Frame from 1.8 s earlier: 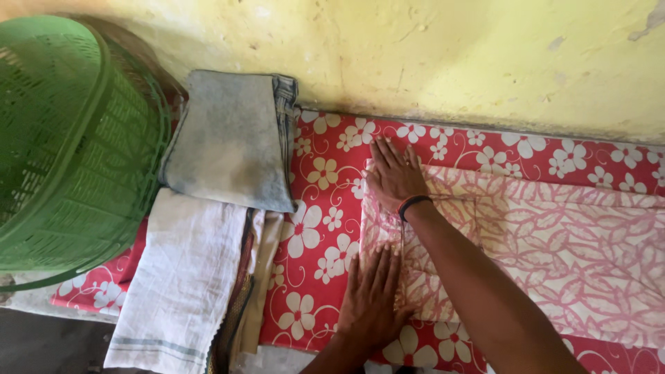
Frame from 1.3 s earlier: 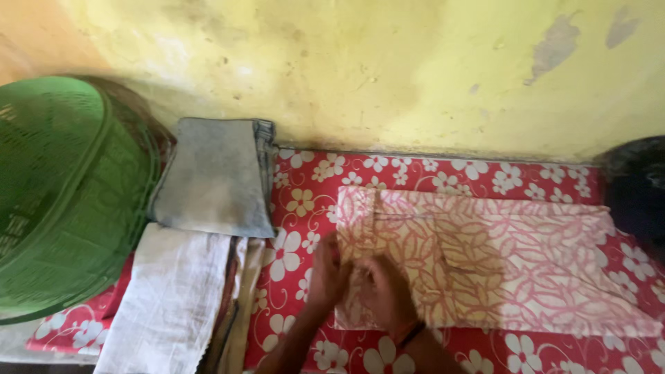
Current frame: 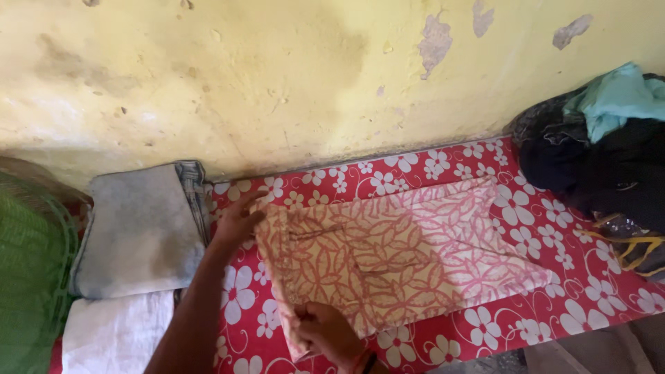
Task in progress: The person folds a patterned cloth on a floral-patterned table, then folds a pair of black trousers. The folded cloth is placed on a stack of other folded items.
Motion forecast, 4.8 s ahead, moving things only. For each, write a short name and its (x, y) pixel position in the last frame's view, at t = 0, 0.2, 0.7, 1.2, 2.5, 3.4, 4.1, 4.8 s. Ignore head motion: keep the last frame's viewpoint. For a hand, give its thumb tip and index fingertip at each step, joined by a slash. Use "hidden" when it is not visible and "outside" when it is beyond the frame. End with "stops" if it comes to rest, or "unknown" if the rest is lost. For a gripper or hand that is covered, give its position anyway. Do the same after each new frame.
pink leaf-patterned garment: (390, 260) (420, 256) (434, 240) (442, 244) (429, 252) (437, 251) stops
left hand: (265, 215)/(266, 195) (299, 191)/(304, 189) (398, 196)/(403, 179) (414, 186)/(405, 184) (350, 203)/(349, 198) (422, 275)/(394, 246) (387, 214)/(364, 192) (375, 217)/(356, 193)
right hand: (296, 327)/(291, 326) (349, 312)/(340, 316) (453, 281)/(450, 273) (463, 291)/(450, 277) (404, 275)/(398, 260) (392, 227)/(384, 204) (413, 225)/(414, 196) (426, 256)/(436, 224)

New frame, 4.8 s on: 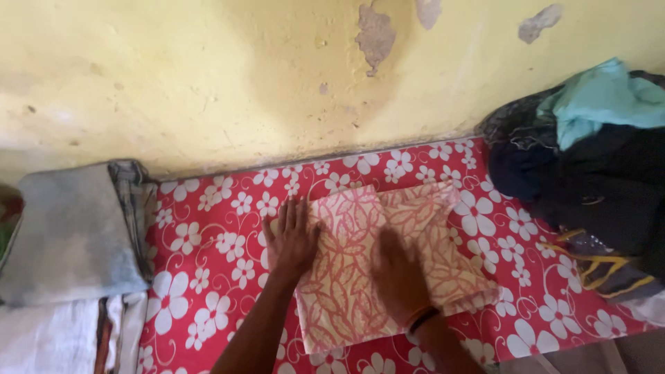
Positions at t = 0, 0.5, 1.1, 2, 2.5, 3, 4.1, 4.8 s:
pink leaf-patterned garment: (376, 265) (376, 265) (375, 255) (351, 273) (350, 273) (356, 278) stops
left hand: (319, 225)/(301, 198) (321, 221)/(303, 196) (306, 211)/(294, 210) (284, 255)/(278, 235) (282, 239)/(284, 239) (293, 260)/(293, 264) (272, 338)/(272, 338) (281, 316)/(276, 289)
right hand: (370, 266)/(382, 233) (382, 295)/(400, 264) (300, 342)/(314, 317) (404, 294)/(406, 274) (409, 259)/(416, 246) (414, 281)/(413, 276) (435, 362)/(428, 346) (440, 333)/(457, 311)

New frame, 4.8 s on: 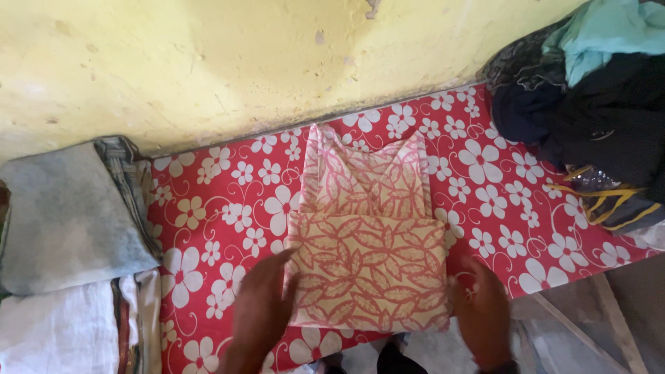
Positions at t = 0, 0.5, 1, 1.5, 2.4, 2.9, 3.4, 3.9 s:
left hand: (297, 278)/(289, 253) (347, 251)/(331, 208) (363, 249)/(337, 213) (353, 266)/(327, 231) (372, 265)/(347, 230) (331, 246)/(298, 216) (357, 259)/(332, 227) (333, 258)/(309, 226)
right hand: (454, 282)/(469, 260) (375, 250)/(388, 217) (392, 235)/(391, 202) (398, 243)/(402, 212) (375, 253)/(373, 218) (415, 223)/(424, 192) (412, 248)/(419, 213) (407, 242)/(418, 203)

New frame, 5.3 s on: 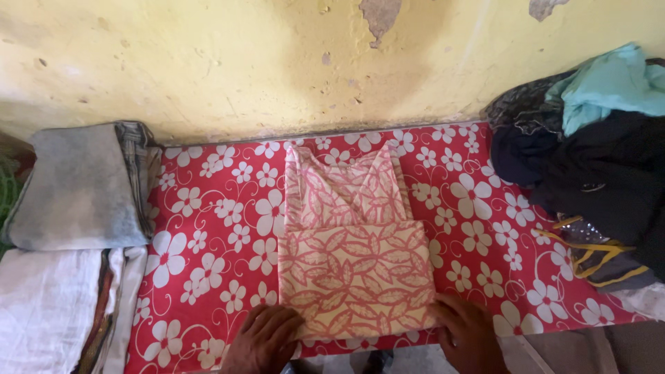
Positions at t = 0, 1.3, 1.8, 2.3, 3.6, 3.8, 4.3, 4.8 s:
pink leaf-patterned garment: (353, 249) (356, 262) (359, 233) (353, 222) (348, 221) stops
left hand: (295, 341)/(298, 320) (275, 338)/(278, 327) (273, 202)/(263, 189) (288, 198)/(285, 196) (316, 194)/(290, 168) (325, 200)/(304, 170) (308, 217)/(289, 190) (264, 245)/(278, 237)
right hand: (440, 326)/(431, 306) (456, 331)/(457, 308) (447, 212)/(452, 196) (417, 197)/(423, 178) (384, 196)/(398, 169) (382, 198)/(396, 170) (389, 214)/(397, 186) (345, 269)/(337, 240)

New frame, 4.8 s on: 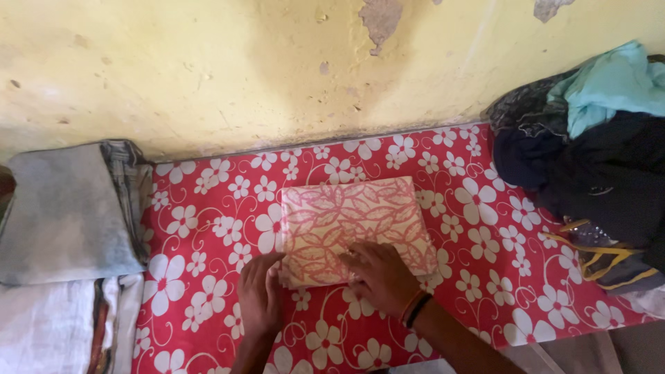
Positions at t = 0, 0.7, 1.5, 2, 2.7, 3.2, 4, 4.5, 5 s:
pink leaf-patterned garment: (355, 231) (329, 208) (370, 257) stops
left hand: (268, 267)/(281, 256) (250, 248)/(265, 228) (311, 204)/(317, 192) (319, 251)/(298, 221) (323, 264)/(296, 231) (315, 257)/(292, 219) (297, 222)/(296, 218) (290, 218)/(293, 216) (295, 221)/(293, 218)
right hand: (352, 285)/(342, 255) (385, 184)/(377, 183) (400, 322)/(398, 329) (320, 234)/(333, 235) (326, 221)/(331, 224) (326, 214)/(335, 205) (321, 221)/(323, 203) (321, 234)/(313, 204) (315, 232)/(319, 205)

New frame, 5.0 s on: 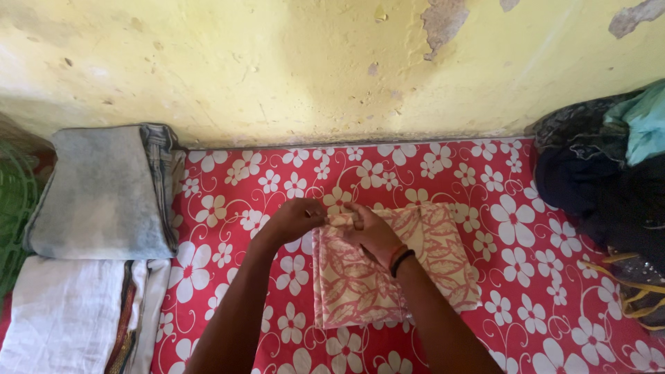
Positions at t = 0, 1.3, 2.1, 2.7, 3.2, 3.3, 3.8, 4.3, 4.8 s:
pink leaf-patterned garment: (395, 265) (398, 263) (394, 259) (379, 260) (379, 260) (383, 262) (378, 260) stops
left hand: (324, 221)/(321, 218) (322, 213)/(323, 212) (317, 205)/(318, 201) (367, 259)/(344, 216) (426, 217)/(417, 203) (435, 208)/(423, 201) (430, 207)/(423, 204) (431, 205)/(425, 202) (433, 211)/(438, 203)
right hand: (344, 234)/(349, 207) (326, 285)/(325, 252) (319, 290)/(325, 254) (415, 244)/(422, 218) (453, 207)/(445, 194) (444, 205)/(439, 195) (449, 203)/(441, 196) (445, 201)/(448, 202) (447, 202)/(454, 197)

